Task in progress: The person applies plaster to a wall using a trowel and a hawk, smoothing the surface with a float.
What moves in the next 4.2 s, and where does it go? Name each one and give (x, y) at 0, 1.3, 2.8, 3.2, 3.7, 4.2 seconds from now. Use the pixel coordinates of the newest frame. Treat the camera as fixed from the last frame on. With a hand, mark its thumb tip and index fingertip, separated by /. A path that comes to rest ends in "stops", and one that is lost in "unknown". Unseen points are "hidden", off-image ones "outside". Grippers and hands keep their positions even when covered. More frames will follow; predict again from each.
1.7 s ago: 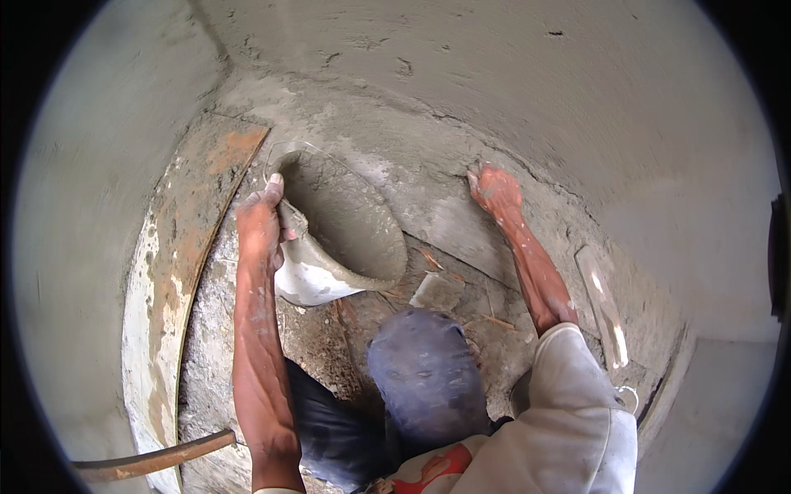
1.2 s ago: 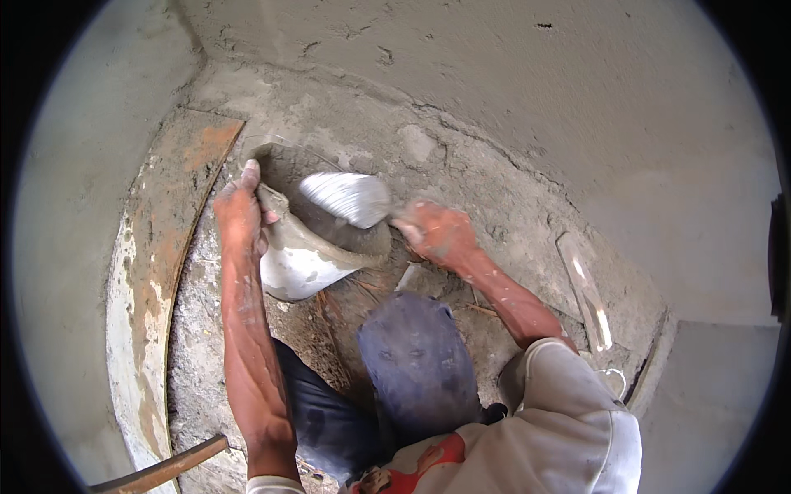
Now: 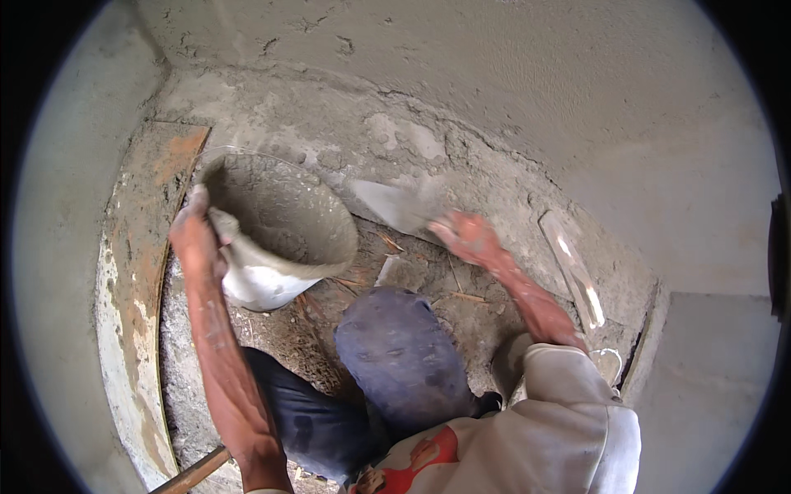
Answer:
white mortar bucket with wire handle: (274, 231) (292, 210) (256, 244) (236, 236) (222, 227) (213, 230)
pointed steel trowel: (395, 206) (478, 231) (340, 153) (283, 144) (285, 127) (243, 143)
left hand: (196, 188)/(210, 203) (207, 171)/(224, 178) (190, 203)/(203, 220) (164, 206)/(176, 219) (147, 212)/(158, 216) (153, 207)/(163, 218)
right hand: (434, 229)/(443, 222) (510, 246)/(515, 240) (377, 145)/(399, 148) (328, 149)/(353, 135) (312, 134)/(334, 129) (285, 139)/(306, 124)

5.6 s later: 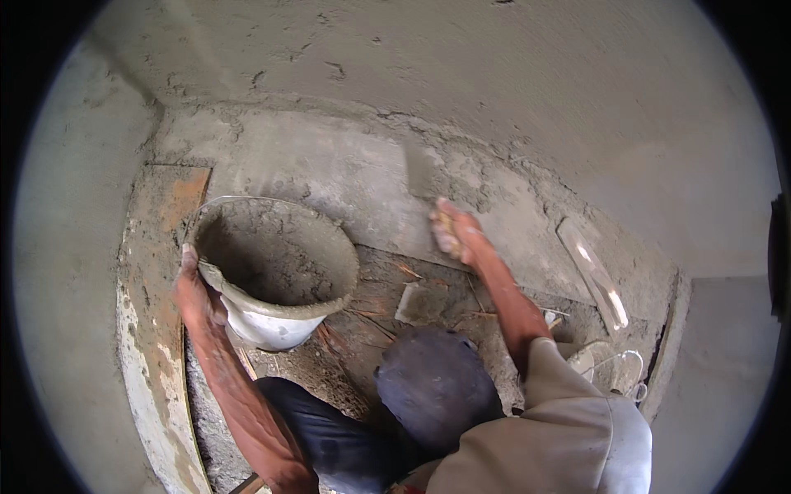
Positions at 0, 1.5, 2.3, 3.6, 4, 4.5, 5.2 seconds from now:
white mortar bucket with wire handle: (272, 269) (282, 268) (282, 266) (280, 271) (285, 273) (282, 273) (285, 284)
pointed steel trowel: (423, 177) (612, 223) (641, 271) (562, 208) (585, 226) (559, 228) (525, 212)
long plastering float: (592, 273) (607, 267) (610, 312) (610, 312) (610, 312) (610, 312) hidden
left hand: (190, 247)/(204, 241) (216, 258)/(234, 248) (240, 256)/(253, 251) (210, 260)/(228, 248) (220, 257)/(239, 247) (215, 257)/(231, 248) (200, 292)/(212, 288)
right hand: (438, 198)/(433, 219) (607, 269)/(612, 266) (636, 281)/(635, 279) (551, 233)/(548, 241) (561, 247)/(561, 248) (570, 258)/(573, 258) (548, 238)/(561, 237)

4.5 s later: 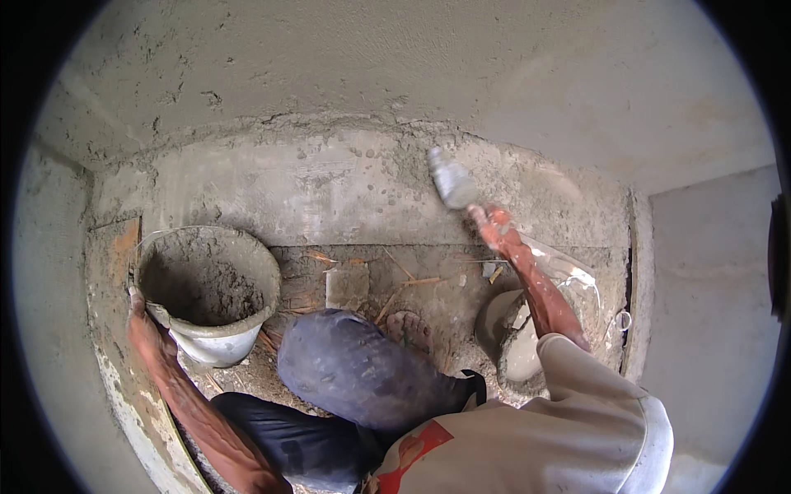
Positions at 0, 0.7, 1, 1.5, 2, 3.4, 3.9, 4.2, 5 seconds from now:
white mortar bucket with wire handle: (206, 293) (212, 301) (208, 320) (217, 367) stops
pointed steel trowel: (452, 183) (397, 176) (214, 303) (254, 322) outside outside hidden hidden hidden
left hand: (135, 290)/(148, 280) (131, 321)/(142, 317) (129, 359)/(144, 366) (172, 442)/(176, 434) unknown
right hand: (470, 211)/(479, 210) (426, 195)/(446, 191) (266, 301)/(263, 277) (291, 374)/(301, 363) outside unknown

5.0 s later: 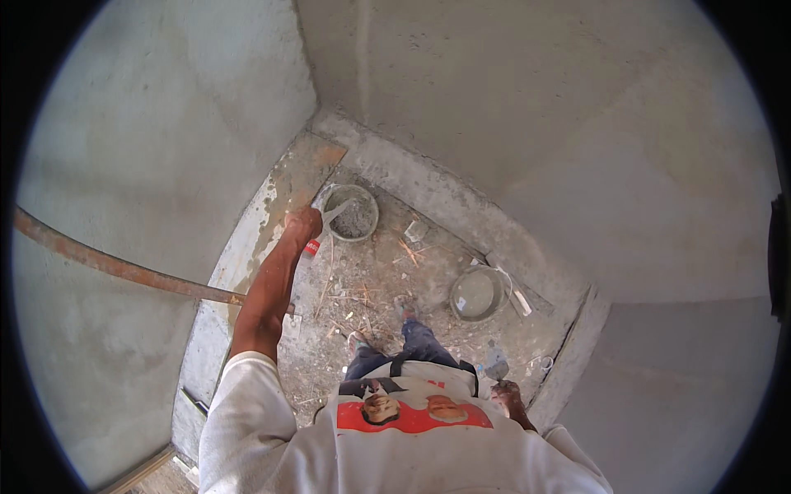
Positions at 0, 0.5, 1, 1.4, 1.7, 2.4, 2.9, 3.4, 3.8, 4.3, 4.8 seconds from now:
pointed steel trowel: (494, 364) (447, 367) (413, 367) (384, 366) (380, 358) (421, 374) (450, 383) (456, 381) (437, 378) (421, 334) (385, 190)
small red water scoop: (311, 246) (272, 296) (294, 443) (312, 475) (307, 468) hidden hidden hidden hidden hidden hidden
left hand: (314, 224)/(312, 224) (269, 302)/(270, 296) (293, 444)/(294, 443) (314, 476)/(315, 476) (308, 462)/(312, 464) (298, 331)/(299, 334) (324, 367)/(322, 364) (311, 383)/(306, 374) (291, 375)/(290, 371) (286, 347)/(286, 344) (284, 227)/(285, 235)
right hand: (502, 379)/(495, 383) (464, 386)/(457, 387) (442, 375)/(438, 378) (414, 387)/(409, 382) (411, 368)/(410, 372) (436, 390)/(436, 391) (446, 384)/(444, 381) (446, 402)/(445, 400) (426, 399)/(428, 392) (419, 349)/(423, 342) (386, 197)/(393, 198)

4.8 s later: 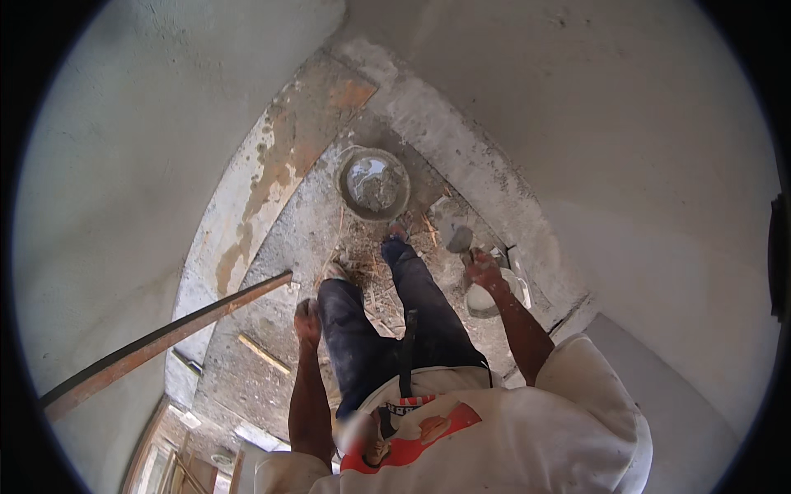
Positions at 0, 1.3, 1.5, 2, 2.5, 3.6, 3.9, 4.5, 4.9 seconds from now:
pointed steel trowel: (460, 242) (360, 163) (370, 160) (376, 173) (398, 167) (383, 155) (386, 171) (396, 172) (381, 173)
left hand: (315, 302)/(315, 303) (339, 165)/(341, 164) (348, 163)/(349, 162) (361, 160)/(361, 157) (369, 161)/(369, 158) (366, 161)/(366, 159) (363, 161)/(364, 159) (363, 158)/(362, 155) (364, 154)/(363, 151)
right hand: (462, 261)/(467, 255) (366, 170)/(360, 176) (382, 167)/(376, 170) (385, 190)/(385, 186) (412, 176)/(413, 176) (398, 166)/(392, 167) (394, 188)/(393, 181) (402, 183)/(402, 180) (395, 182)/(393, 179)

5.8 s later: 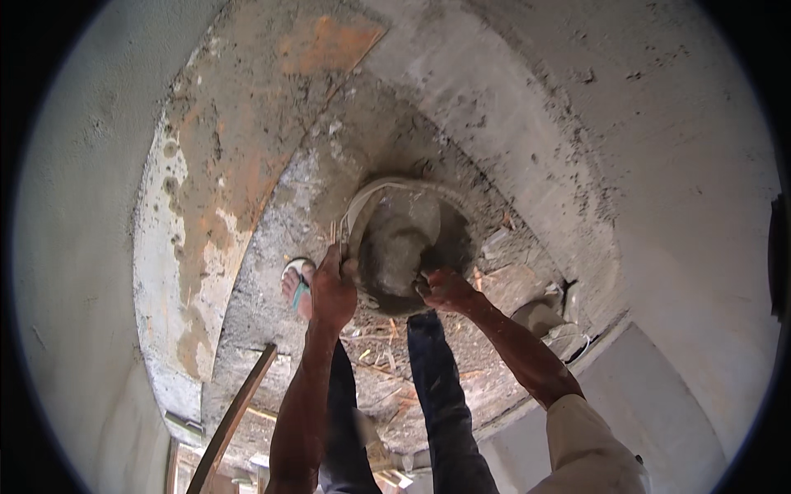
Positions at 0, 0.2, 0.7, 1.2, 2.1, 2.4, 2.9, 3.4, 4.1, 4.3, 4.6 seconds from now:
white mortar bucket with wire handle: (408, 245) (412, 248) (408, 257) (413, 249) (454, 253) (540, 353) hidden hidden hidden hidden hidden
pointed steel trowel: (403, 259) (398, 253) (429, 253) (393, 281) (506, 282) (585, 273) hidden hidden hidden hidden hidden
left hand: (350, 263)/(348, 255) (356, 265)/(354, 258) (354, 277)/(352, 268) (350, 274)/(345, 263) (422, 302)/(414, 304) (496, 429)/(495, 422) unknown
right hand: (420, 296)/(422, 290) (398, 287)/(399, 288) (447, 292)/(439, 289) (417, 318)/(415, 308) (524, 330)/(530, 320) (595, 338)/(599, 317) unknown

